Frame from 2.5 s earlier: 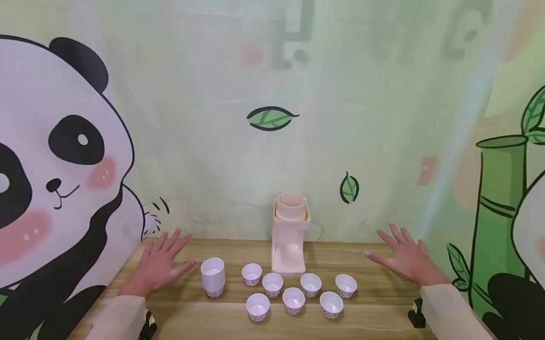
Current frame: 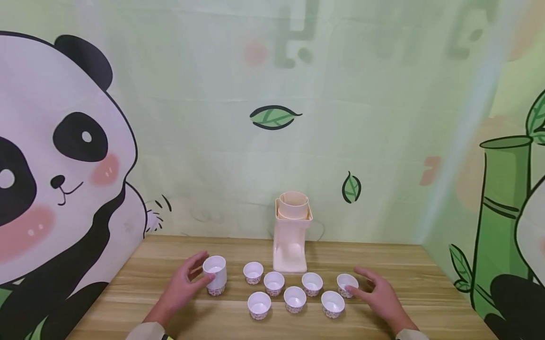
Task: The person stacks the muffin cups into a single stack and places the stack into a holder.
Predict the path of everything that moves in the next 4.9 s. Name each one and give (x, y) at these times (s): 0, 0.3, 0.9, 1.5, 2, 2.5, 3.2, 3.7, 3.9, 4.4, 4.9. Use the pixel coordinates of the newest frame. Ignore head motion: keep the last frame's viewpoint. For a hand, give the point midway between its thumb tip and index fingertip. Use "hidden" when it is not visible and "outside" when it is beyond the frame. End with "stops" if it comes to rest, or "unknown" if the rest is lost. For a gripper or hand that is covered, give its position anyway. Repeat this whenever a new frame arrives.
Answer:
white muffin cup: (347, 285) (347, 285) (347, 285) (347, 284) (350, 281) (349, 280) (340, 277) (329, 276) (325, 275) (316, 276) (307, 276)
left hand: (213, 255) (214, 256) (217, 257) (217, 258) (217, 258) (216, 258) (217, 258) (217, 260) (218, 262) (221, 265) (222, 266)
right hand: (341, 269) (339, 271) (337, 273) (336, 274) (339, 270) (339, 270) (330, 267) (320, 266) (317, 266) (309, 266) (300, 266)

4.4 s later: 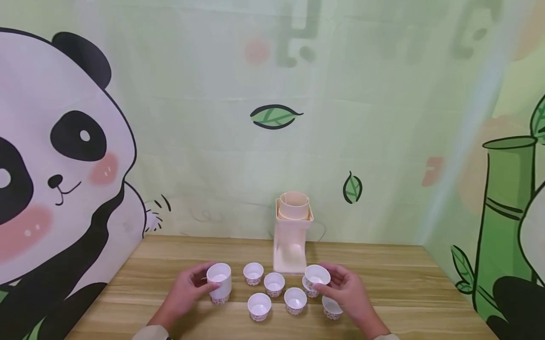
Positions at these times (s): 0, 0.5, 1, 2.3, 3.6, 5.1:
white muffin cup: (317, 278) (307, 277) (297, 276) (263, 275) (238, 267) (220, 268)
right hand: (310, 267) (301, 267) (292, 265) (261, 263) (237, 257) (221, 258)

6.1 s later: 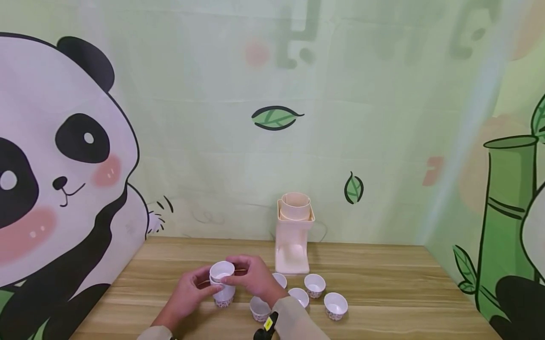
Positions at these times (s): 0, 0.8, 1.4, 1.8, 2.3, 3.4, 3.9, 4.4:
right hand: (225, 261) (224, 263) (224, 266) (224, 266) (225, 265) (265, 268) (290, 274) (307, 280)

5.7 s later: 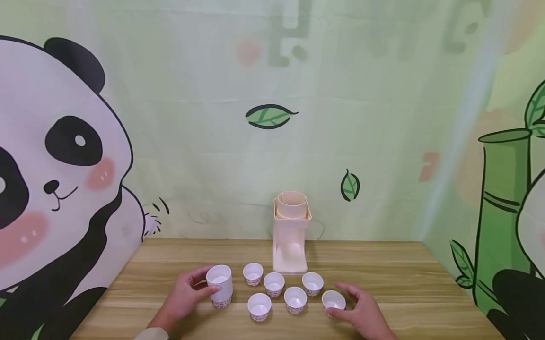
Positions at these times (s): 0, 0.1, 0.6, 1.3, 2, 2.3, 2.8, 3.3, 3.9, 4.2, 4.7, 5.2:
white muffin cup: (333, 303) (333, 303) (333, 304) (333, 302) (333, 302) (328, 301) (323, 301) (317, 300) (308, 298) (300, 295) (290, 290) (282, 287)
right hand: (322, 286) (322, 287) (322, 289) (322, 291) (321, 289) (317, 288) (312, 288) (307, 286) (299, 283) (293, 282) (283, 277) (275, 274)

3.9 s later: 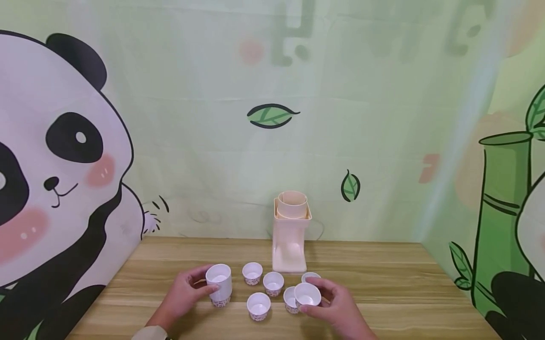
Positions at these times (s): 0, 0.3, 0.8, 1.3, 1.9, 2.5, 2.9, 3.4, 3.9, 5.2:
white muffin cup: (307, 297) (300, 294) (290, 290) (282, 286) (269, 278) (255, 274) (248, 271) (241, 269) (234, 266) (220, 267)
right hand: (298, 283) (293, 281) (283, 277) (274, 274) (265, 266) (253, 262) (247, 261) (240, 258) (234, 256) (221, 257)

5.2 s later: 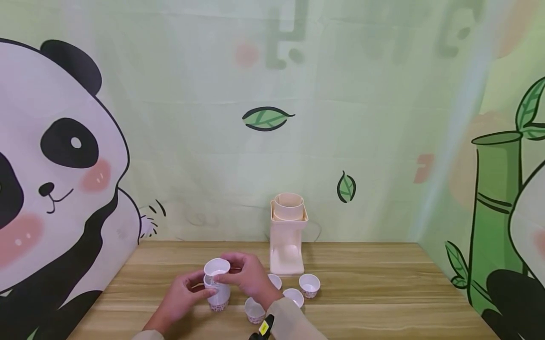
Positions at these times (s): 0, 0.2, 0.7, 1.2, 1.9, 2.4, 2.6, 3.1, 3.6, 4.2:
right hand: (218, 260) (218, 261) (217, 265) (218, 265) (218, 267) (218, 268) (218, 268) (219, 268) (225, 267) (254, 269)

